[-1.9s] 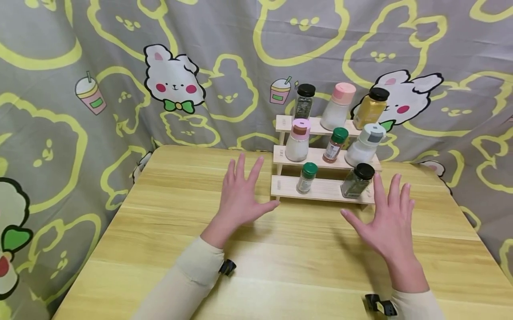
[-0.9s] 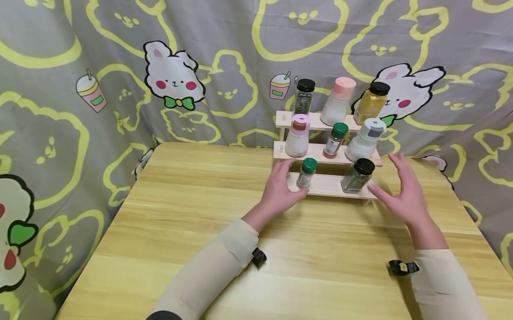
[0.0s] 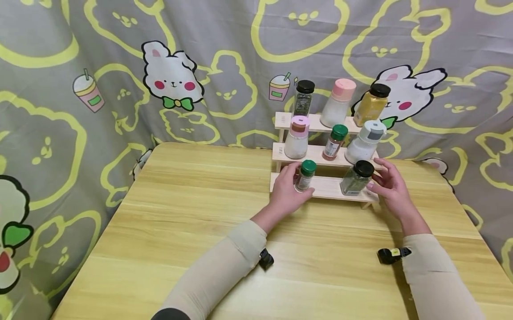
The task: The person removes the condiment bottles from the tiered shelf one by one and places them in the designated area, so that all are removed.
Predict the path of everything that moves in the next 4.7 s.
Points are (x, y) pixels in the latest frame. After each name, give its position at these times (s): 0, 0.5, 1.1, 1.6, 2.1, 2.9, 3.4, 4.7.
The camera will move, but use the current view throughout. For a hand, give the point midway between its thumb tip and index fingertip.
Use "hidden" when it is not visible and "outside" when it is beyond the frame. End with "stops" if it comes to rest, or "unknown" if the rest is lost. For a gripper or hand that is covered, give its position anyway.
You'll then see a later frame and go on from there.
small green-capped bottle of pale spice: (305, 176) (305, 176) (304, 177) (301, 176) (287, 175) (259, 159) (249, 152) (249, 149)
left hand: (309, 176) (308, 177) (307, 179) (305, 178) (290, 177) (260, 160) (252, 154) (252, 151)

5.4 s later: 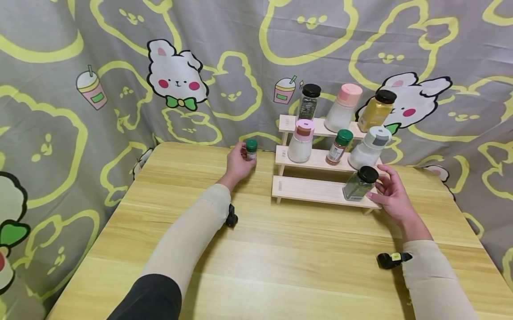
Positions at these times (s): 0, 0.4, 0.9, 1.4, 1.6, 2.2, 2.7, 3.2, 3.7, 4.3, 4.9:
left hand: (253, 154) (251, 154) (248, 156) (251, 161) (255, 164) (271, 175) (298, 183) (326, 185) (345, 187) (358, 184) (366, 183)

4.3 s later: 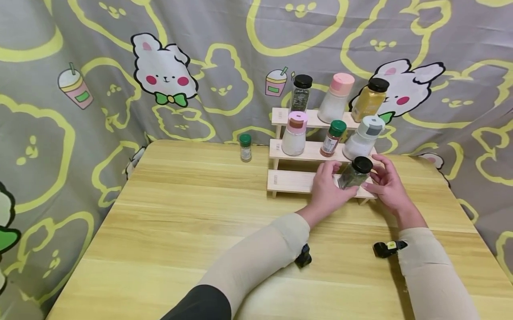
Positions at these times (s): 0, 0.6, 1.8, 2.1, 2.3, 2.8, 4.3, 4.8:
square black-capped herb jar: (354, 174) (355, 174) (347, 173) (343, 175) (338, 175) (324, 176) (250, 163) (239, 159)
left hand: (352, 176) (360, 174) (351, 174) (347, 176) (343, 177) (328, 178) (252, 163) (240, 160)

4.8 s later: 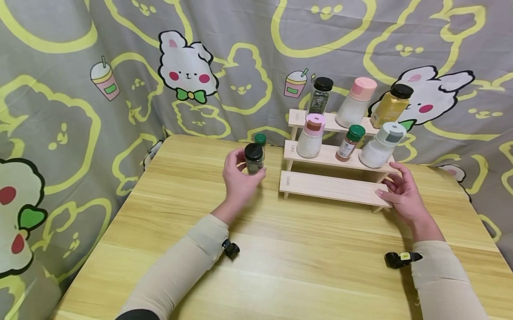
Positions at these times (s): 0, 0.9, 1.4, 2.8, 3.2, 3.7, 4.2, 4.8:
square black-capped herb jar: (254, 158) (241, 147) (239, 141) stops
left hand: (256, 159) (242, 147) (241, 142) stops

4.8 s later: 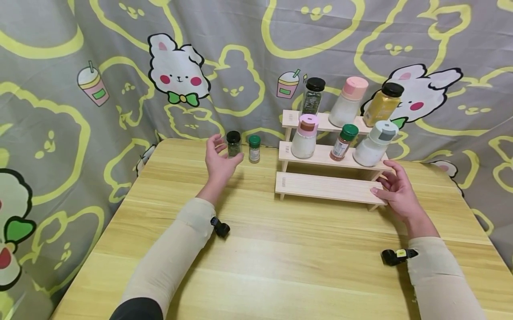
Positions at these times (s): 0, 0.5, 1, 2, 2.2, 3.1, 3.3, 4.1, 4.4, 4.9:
white shaker with lilac and brown cap: (305, 137) (305, 137) (305, 137) (305, 137) (305, 136) (305, 135) (304, 135) (284, 130) (275, 127) (257, 124)
left hand: (232, 143) (248, 135) (268, 132) (302, 132) (305, 134) (307, 134) (306, 133) (285, 130) (276, 128) (257, 125)

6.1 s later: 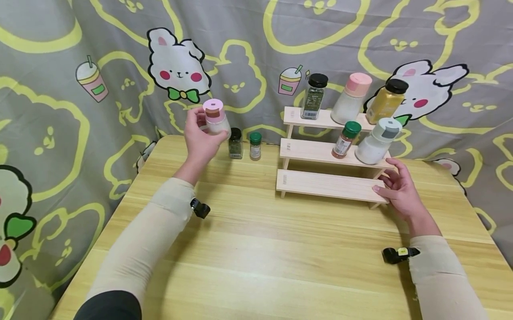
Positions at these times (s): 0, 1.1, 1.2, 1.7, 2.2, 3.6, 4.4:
white shaker with lilac and brown cap: (216, 119) (209, 132) (209, 133) (212, 137) stops
left hand: (215, 119) (207, 133) (208, 133) (210, 137) (209, 140) (205, 144) (223, 133)

